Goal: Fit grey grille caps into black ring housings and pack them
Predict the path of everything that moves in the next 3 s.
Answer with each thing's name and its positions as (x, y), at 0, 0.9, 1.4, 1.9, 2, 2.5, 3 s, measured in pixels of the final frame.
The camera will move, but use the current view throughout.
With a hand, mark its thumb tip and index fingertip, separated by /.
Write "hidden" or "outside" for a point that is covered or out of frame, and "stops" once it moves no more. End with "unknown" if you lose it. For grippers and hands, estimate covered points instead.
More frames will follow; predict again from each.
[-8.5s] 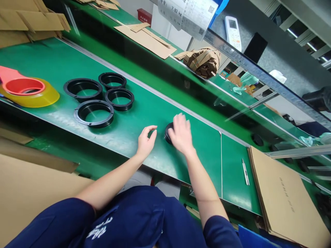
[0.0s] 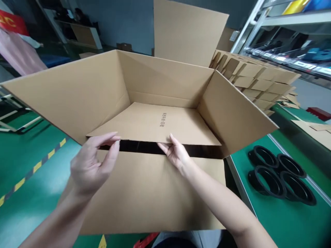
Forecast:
printed cardboard sheet: (158, 124) (162, 130) (162, 130) (162, 130) (162, 130) (167, 122) (166, 83)
left hand: (118, 145)/(116, 133) (185, 159)/(184, 145) (181, 169)/(181, 160) (195, 162)/(187, 163) (200, 151)/(194, 156) (211, 138)/(204, 141) (193, 83)/(183, 92)
right hand: (168, 134)/(166, 138) (285, 233)/(264, 219) unknown

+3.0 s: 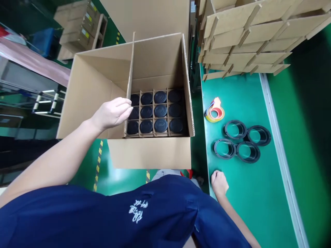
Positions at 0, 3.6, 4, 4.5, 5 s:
printed cardboard sheet: (130, 79) (142, 113) stops
cardboard divider grid: (259, 12) (88, 102) (122, 109) (142, 110) (145, 111)
left hand: (130, 109)/(130, 112) outside/(4, 90) (74, 115)/(83, 111) (126, 120)/(122, 117) (168, 143)/(168, 142)
right hand: (215, 173)/(214, 174) (170, 122)/(170, 120) (173, 117)/(174, 115) (165, 120)/(165, 119) (182, 169)/(180, 169)

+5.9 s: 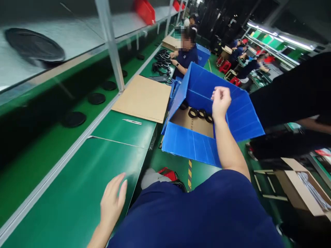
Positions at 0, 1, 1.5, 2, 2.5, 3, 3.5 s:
bunch of black ring housings: (199, 114) (197, 112) (199, 113) (188, 118) (186, 112) (158, 138) (77, 211)
right hand: (208, 96)/(203, 92) (202, 114)/(205, 115) (199, 118)/(201, 118) (184, 119)/(186, 115) (184, 114)/(186, 112) unknown

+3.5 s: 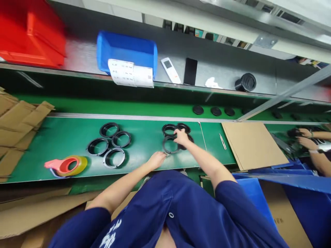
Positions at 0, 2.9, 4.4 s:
bunch of black ring housings: (177, 136) (148, 132) (148, 132)
printed cardboard sheet: (282, 214) hidden (252, 138)
left hand: (165, 158)/(168, 157) (181, 155)/(185, 152) (185, 154)/(187, 153)

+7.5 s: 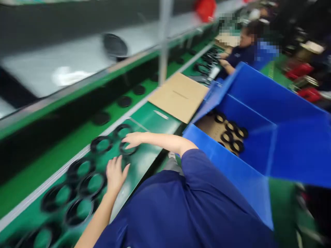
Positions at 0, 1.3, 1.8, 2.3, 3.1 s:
bunch of black ring housings: (118, 140) (119, 147) stops
bunch of black ring housings: (234, 138) hidden hidden hidden (142, 119)
left hand: (129, 164)/(124, 156) (195, 150)/(202, 143) (149, 163)/(148, 155) (122, 220)/(126, 216) (136, 182)/(141, 179)

